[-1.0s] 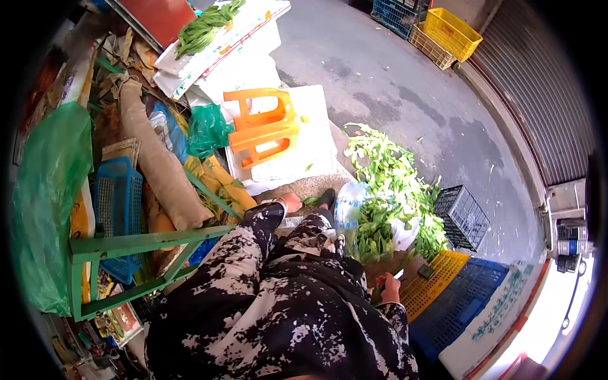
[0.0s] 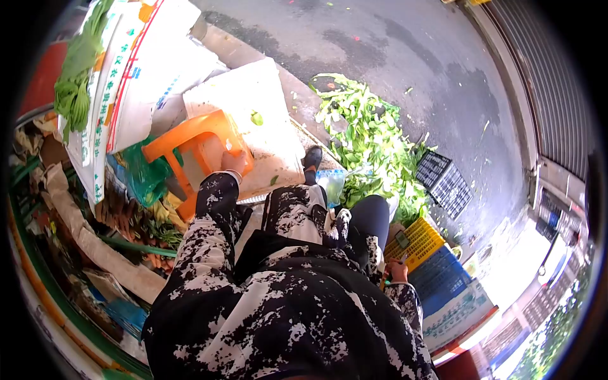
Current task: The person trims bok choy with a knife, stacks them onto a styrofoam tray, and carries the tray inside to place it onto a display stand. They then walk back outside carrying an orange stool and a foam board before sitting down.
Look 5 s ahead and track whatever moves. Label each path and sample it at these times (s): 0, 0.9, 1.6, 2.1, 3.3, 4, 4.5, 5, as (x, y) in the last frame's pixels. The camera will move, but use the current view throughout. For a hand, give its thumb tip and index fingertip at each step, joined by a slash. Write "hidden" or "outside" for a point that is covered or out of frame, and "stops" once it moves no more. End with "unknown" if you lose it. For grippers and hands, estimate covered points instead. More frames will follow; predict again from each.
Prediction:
orange plastic stool: (198, 155) (203, 172) (219, 171) (237, 182) (284, 110) (330, 130) (399, 121) (406, 68)
white foam board lid: (251, 127) (251, 127) (251, 127) (251, 127) (391, 186) (497, 138) (477, 158) (463, 190)
small knife: (386, 276) (421, 126) (295, 80) (260, 146) (270, 53) (313, 88) (401, 86) (395, 58)
left hand: (243, 152)/(233, 153) (255, 160)/(241, 158) (267, 159)/(256, 155) (334, 135)/(331, 136) (418, 145)/(415, 148) (494, 104)/(498, 105) (491, 140)/(488, 137) (472, 137)/(469, 137)
right hand: (391, 263)/(390, 259) (415, 126)/(412, 123) (301, 90)/(294, 89) (269, 142)/(246, 155) (289, 63)/(271, 68) (331, 94)/(315, 102) (408, 91)/(396, 97) (405, 61)/(387, 62)

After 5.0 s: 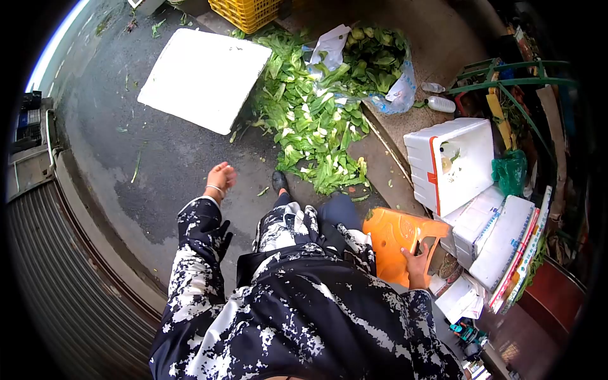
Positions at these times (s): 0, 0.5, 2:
orange plastic stool: (400, 242) (396, 237) (295, 155)
left hand: (228, 167)/(227, 163) (268, 168)/(267, 166) (282, 89)/(284, 81)
right hand: (404, 249)/(419, 242) (407, 245)/(418, 243) (308, 162)/(308, 157)

